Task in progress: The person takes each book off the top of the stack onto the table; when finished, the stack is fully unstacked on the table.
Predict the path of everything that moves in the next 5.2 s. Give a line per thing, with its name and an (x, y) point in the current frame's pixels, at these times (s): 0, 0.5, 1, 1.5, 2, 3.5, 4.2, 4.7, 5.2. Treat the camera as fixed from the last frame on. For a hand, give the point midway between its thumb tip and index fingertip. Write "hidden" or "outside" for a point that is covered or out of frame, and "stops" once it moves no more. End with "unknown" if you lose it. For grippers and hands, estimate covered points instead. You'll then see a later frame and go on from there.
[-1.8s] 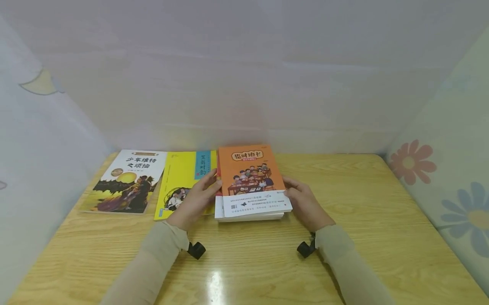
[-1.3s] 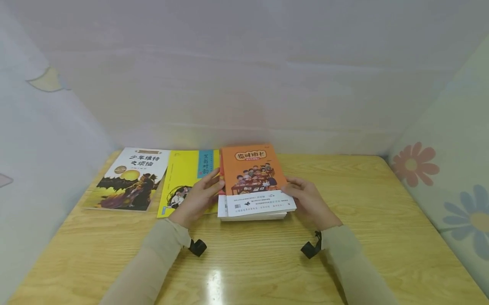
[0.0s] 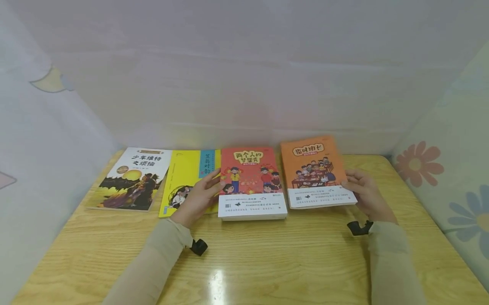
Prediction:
orange book with classroom picture and white band: (316, 171) (306, 180) stops
red book with children and white band: (251, 180) (251, 180) (251, 180) (251, 180) (251, 180) (292, 168) (366, 170) (363, 183) (356, 182)
right hand: (333, 177) (322, 184) (324, 181) (289, 179) (271, 187) (314, 170) (390, 176) (387, 187) (383, 186)

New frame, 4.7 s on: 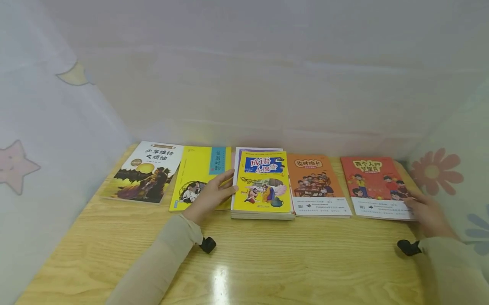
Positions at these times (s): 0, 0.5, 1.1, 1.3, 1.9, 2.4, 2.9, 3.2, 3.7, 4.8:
yellow cartoon idiom book: (263, 180) (263, 180) (263, 180) (263, 180) (255, 183) (254, 184) (253, 185) (240, 181) (202, 185) (94, 252)
left hand: (230, 178) (230, 178) (230, 177) (230, 177) (226, 179) (226, 180) (223, 180) (209, 175) (168, 180) (56, 242)
right hand: (403, 192) (399, 191) (370, 175) (341, 177) (286, 186) stops

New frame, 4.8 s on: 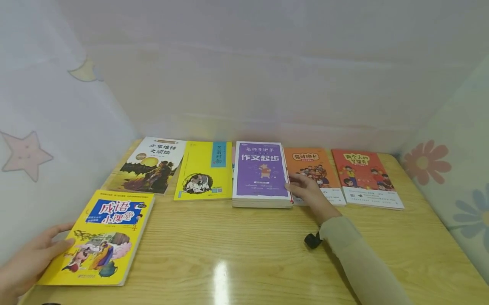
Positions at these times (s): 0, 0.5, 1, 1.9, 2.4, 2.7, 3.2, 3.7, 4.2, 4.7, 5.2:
yellow cartoon idiom book: (105, 236) (111, 232) (120, 227) stops
purple book with white border: (261, 170) (261, 170) (261, 170) (261, 170) (258, 170) (255, 171) (247, 160) (215, 165) (198, 228) (191, 247) (188, 243)

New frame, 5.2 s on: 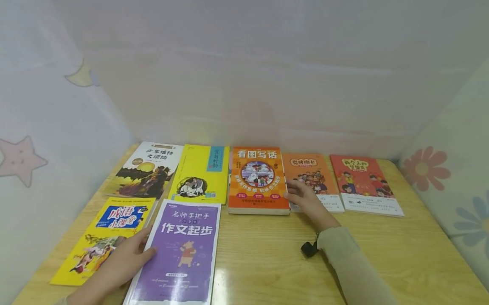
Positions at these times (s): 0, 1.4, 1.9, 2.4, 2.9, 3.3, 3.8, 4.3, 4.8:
glossy orange book with round picture: (258, 177) (258, 177) (255, 177) (254, 178) (251, 181) (244, 185) (252, 217) (254, 258) (254, 270)
left hand: (150, 236) (229, 169) (226, 169) (225, 170) (219, 169) (212, 169) (218, 198) (218, 233) (217, 247)

